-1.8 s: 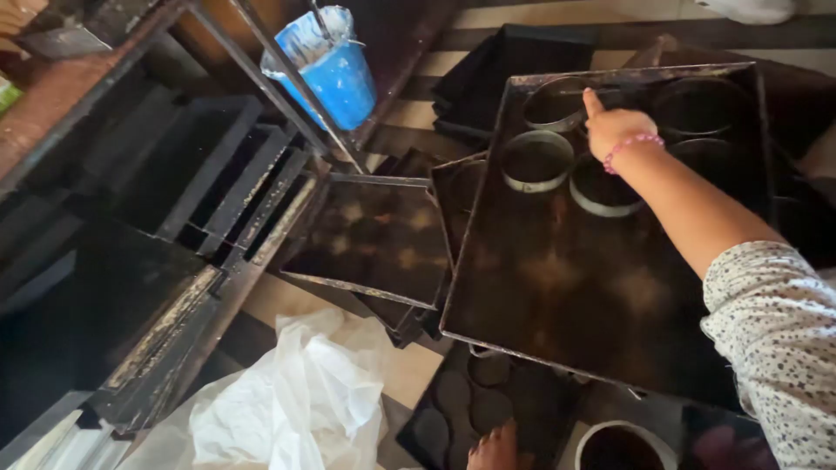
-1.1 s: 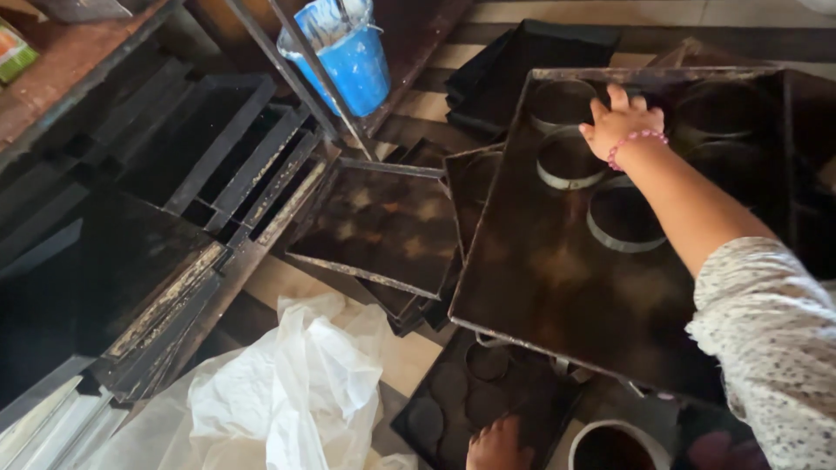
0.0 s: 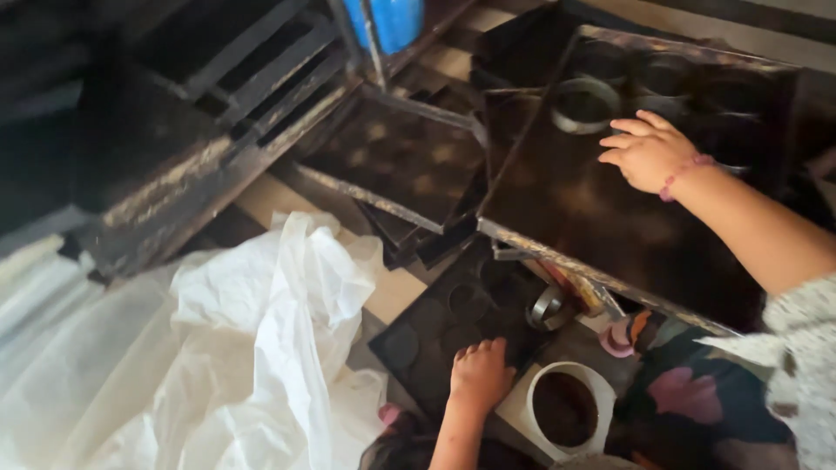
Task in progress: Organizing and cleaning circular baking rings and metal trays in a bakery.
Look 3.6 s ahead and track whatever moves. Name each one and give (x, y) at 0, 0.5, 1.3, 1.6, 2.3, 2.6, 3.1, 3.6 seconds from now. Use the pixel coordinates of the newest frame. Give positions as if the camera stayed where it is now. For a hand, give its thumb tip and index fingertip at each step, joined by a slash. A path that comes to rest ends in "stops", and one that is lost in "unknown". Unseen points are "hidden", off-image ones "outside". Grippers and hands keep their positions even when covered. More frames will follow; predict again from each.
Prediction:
bunch of metal baking rings: (550, 308) (559, 320) (569, 333) (553, 328) (562, 324) (565, 321) (540, 357) (496, 315)
left hand: (512, 373)/(499, 347) (458, 348)/(441, 325) (457, 358)/(437, 331) (466, 355)/(447, 329) (483, 359)/(463, 331) (483, 364)/(465, 333) (490, 364)/(472, 333) (501, 369)/(481, 343)
right hand: (626, 167)/(606, 160) (498, 332)/(488, 327) (556, 320)/(569, 322) (526, 335)/(533, 322) (536, 344)/(559, 344) (535, 336)/(553, 346) (538, 378)/(542, 378) (502, 330)/(498, 319)

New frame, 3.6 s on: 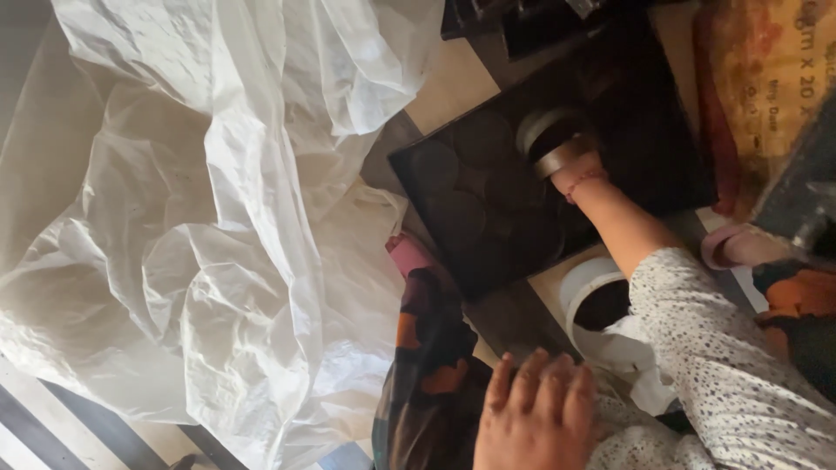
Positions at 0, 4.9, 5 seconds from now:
bunch of metal baking rings: (554, 141) (630, 173) (581, 227)
left hand: (593, 413)/(580, 365) (620, 391)/(619, 362) (556, 351)/(563, 314)
right hand: (557, 177)/(559, 156) (607, 210)/(628, 193) (572, 262)/(574, 236)

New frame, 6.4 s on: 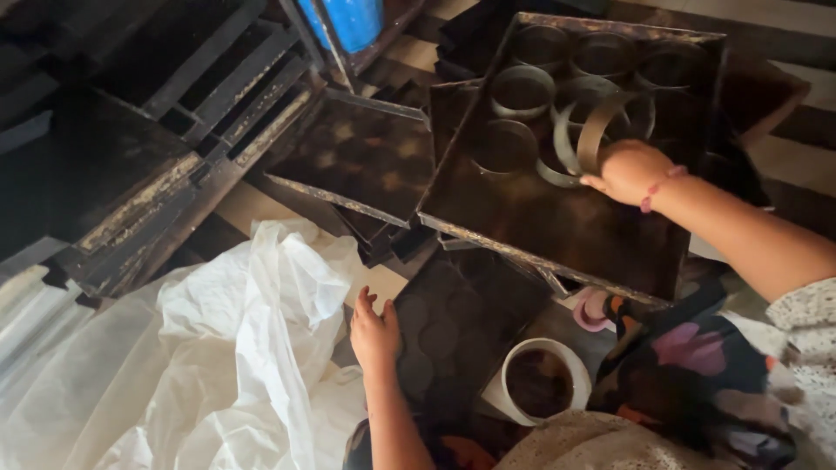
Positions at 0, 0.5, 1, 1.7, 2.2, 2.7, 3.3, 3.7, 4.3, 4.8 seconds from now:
bunch of metal baking rings: (598, 133) (635, 167) hidden hidden hidden hidden hidden hidden hidden hidden
blackened metal baking ring: hidden hidden hidden hidden (484, 262) (505, 282) hidden hidden hidden hidden
left hand: (388, 304)/(366, 290) (387, 302)/(365, 285) (387, 297)/(365, 281) (394, 298)/(371, 282) (411, 354)/(392, 333) (410, 353)/(392, 332) (413, 353)/(395, 328) (416, 351)/(395, 328) (424, 355)/(402, 330) (440, 331)/(418, 308)
right hand: (589, 191)/(614, 185) (619, 224)/(642, 212) (591, 258)/(582, 249) (506, 322)/(500, 313) (504, 280)/(506, 266) (526, 300)/(527, 297) (500, 282)/(515, 285) (542, 321)/(552, 318) (558, 322)/(559, 318) (543, 333)/(542, 325)

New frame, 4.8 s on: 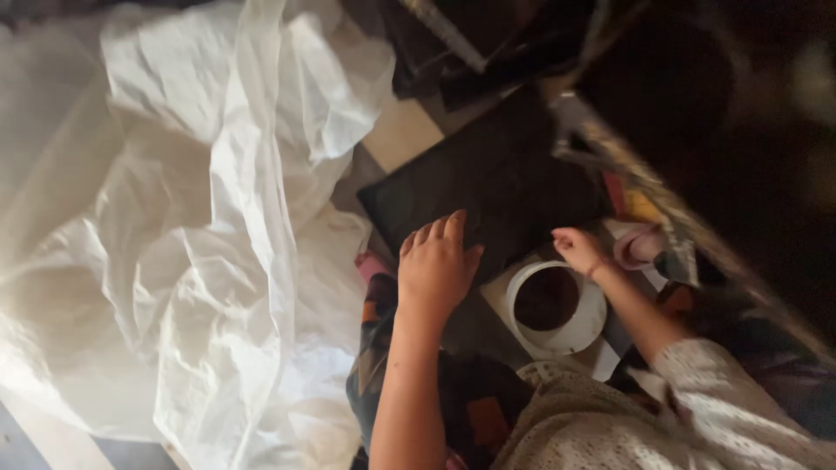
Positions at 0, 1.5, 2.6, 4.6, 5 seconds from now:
black baking tray filled with rings: (490, 183) (490, 183) (490, 183) (394, 267) outside
left hand: (481, 250)/(462, 211) (460, 276)/(441, 245) (451, 224)/(433, 194) (344, 312)/(344, 311) outside
right hand: (556, 242)/(557, 231) (603, 364)/(591, 348) (545, 237)/(553, 218) unknown

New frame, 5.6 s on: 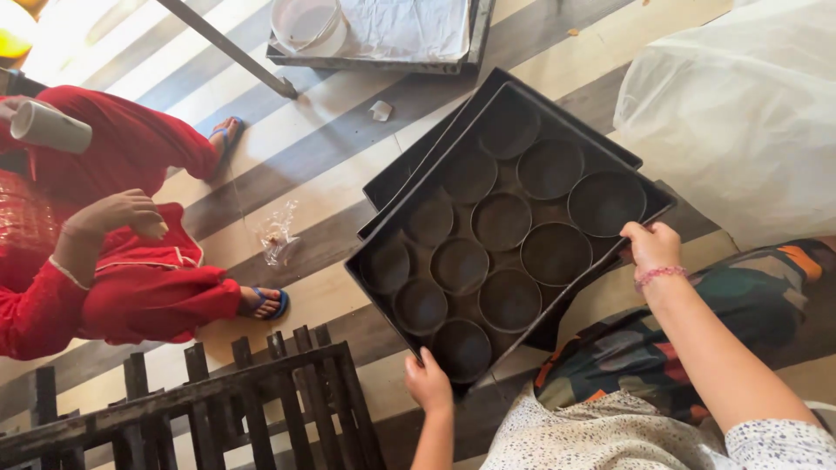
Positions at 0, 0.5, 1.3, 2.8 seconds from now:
black baking tray filled with rings: (503, 228) (481, 218) (528, 177) hidden
left hand: (425, 349)/(423, 360) (468, 348)/(464, 360) (516, 300)/(515, 304) outside
right hand: (626, 227)/(631, 229) (585, 158)/(591, 161) (619, 262)/(622, 247) outside

